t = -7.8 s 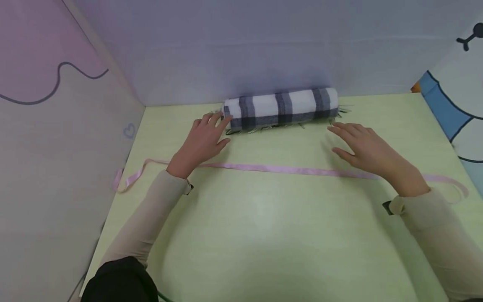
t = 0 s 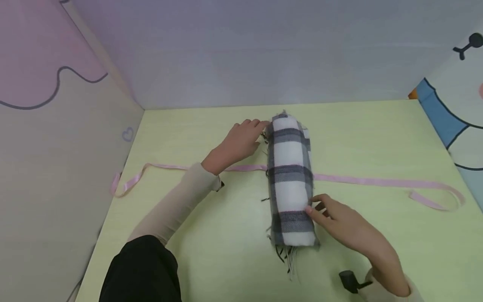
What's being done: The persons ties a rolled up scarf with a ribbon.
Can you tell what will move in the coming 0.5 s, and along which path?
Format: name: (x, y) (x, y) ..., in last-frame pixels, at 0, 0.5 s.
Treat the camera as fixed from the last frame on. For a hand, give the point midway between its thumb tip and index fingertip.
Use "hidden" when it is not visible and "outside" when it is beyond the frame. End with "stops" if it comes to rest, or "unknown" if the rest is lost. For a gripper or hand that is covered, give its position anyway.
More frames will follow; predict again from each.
left hand: (262, 132) (250, 163)
right hand: (305, 203) (307, 169)

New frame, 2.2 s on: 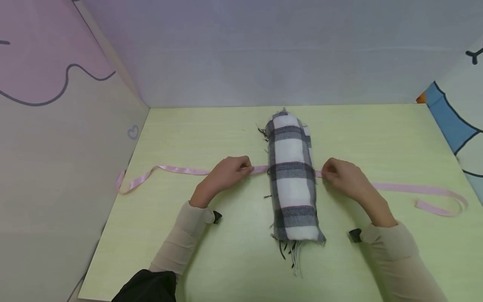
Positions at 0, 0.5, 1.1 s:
right hand: (322, 174) (325, 179) (330, 165)

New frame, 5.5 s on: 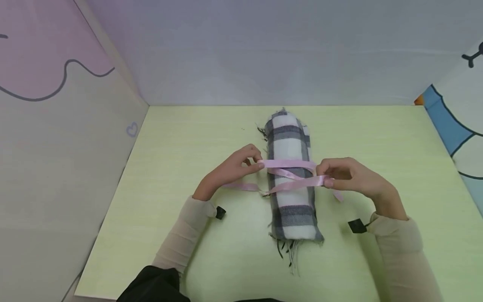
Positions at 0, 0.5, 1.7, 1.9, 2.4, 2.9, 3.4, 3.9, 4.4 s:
left hand: (261, 166) (247, 160) (200, 161) (193, 162) (177, 164) (168, 163) (175, 156) (223, 156) (256, 166)
right hand: (321, 182) (348, 160) (376, 146) (379, 146) (398, 143) (403, 146) (382, 152) (343, 169) (350, 163)

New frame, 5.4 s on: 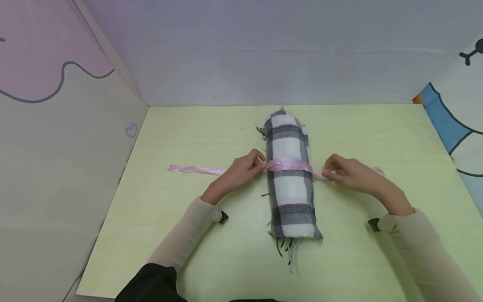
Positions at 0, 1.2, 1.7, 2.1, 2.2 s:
left hand: (264, 164) (207, 154) (181, 154) (171, 164) (173, 166)
right hand: (325, 173) (420, 165) (440, 162) unknown

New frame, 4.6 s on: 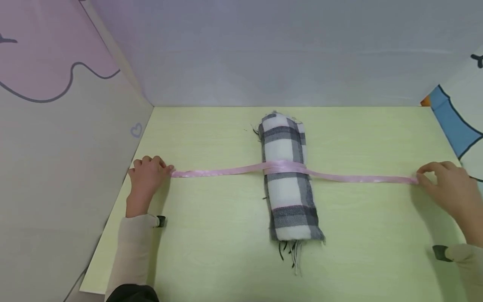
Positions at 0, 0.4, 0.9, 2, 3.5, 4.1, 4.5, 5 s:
left hand: (167, 168) (193, 169) (240, 181) (234, 166) (200, 163) (213, 160) (229, 157) (253, 150)
right hand: (417, 175) (376, 181) (335, 185) (336, 172) (375, 162) (366, 160) (355, 158) (340, 153)

